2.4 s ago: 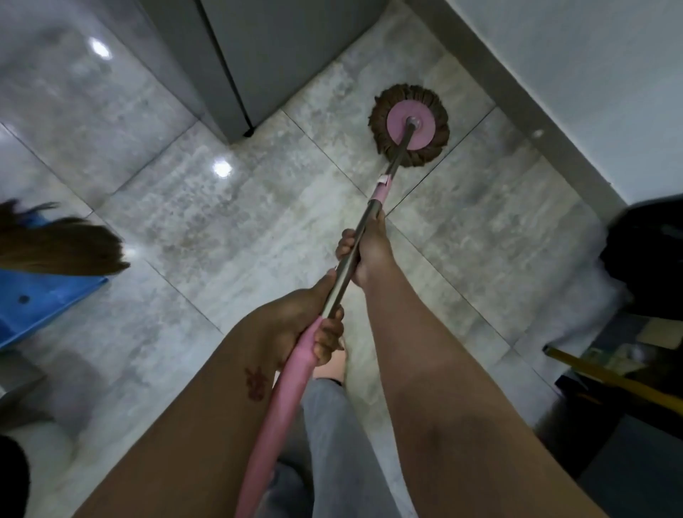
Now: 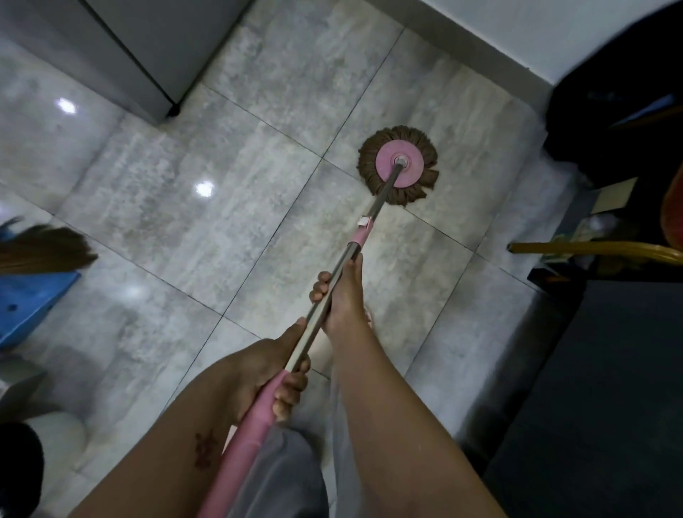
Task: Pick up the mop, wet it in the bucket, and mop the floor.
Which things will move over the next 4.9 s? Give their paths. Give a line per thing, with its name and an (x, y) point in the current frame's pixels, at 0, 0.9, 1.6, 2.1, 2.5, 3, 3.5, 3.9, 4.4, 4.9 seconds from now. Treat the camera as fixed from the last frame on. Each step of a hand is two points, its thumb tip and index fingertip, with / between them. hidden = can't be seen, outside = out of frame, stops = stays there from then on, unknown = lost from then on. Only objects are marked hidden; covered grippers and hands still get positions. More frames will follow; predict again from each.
pink-handled spin mop: (362, 231) (402, 228) (194, 312) (336, 349) (266, 445) (80, 505) (268, 474) outside outside outside
left hand: (312, 314)/(306, 360) (359, 289)/(344, 333) (142, 430)/(121, 493) (285, 444)/(262, 504) outside outside outside outside outside outside
right hand: (347, 261)/(353, 250) (392, 246)/(384, 249) (204, 324)/(211, 309) (333, 358)/(340, 342) (274, 433)/(277, 415) (103, 486)/(125, 457) (273, 457)/(280, 433) outside outside outside

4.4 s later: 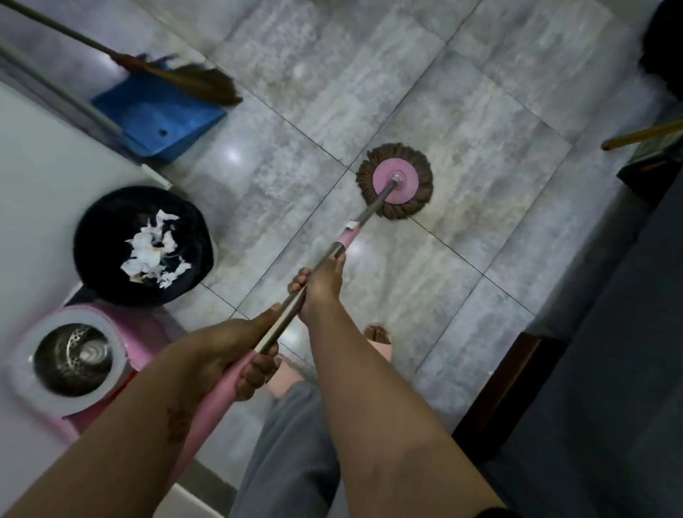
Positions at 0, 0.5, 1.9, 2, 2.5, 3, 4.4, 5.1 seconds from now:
pink-handled spin mop: (347, 236) (387, 228) (327, 246) (326, 241) (320, 233) (207, 250) outside outside
left hand: (291, 306)/(271, 354) (353, 295)/(334, 338) (235, 345)/(233, 347) (217, 331)/(219, 313) (257, 267)/(235, 252) (52, 273)/(66, 250) unknown
right hand: (331, 257)/(336, 249) (373, 249)/(376, 243) (295, 283)/(289, 259) (291, 277)/(288, 258) (295, 253)/(298, 240) (218, 275)/(222, 255) unknown

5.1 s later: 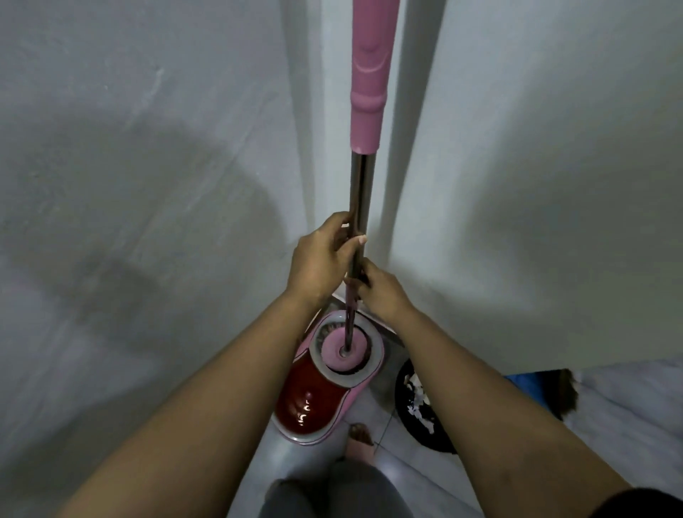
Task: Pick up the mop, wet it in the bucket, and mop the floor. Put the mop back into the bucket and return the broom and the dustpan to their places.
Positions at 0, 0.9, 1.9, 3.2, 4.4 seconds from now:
brown grass broom: (557, 390) (557, 390) (557, 390) (580, 328) outside
blue long-handled dustpan: (526, 386) (526, 386) (526, 386) (540, 359) outside
left hand: (362, 237)/(355, 216) (345, 278)/(326, 257) outside (642, 305)/(639, 300) outside
right hand: (346, 277)/(349, 270) (373, 299)/(387, 274) outside (663, 281)/(658, 280) outside

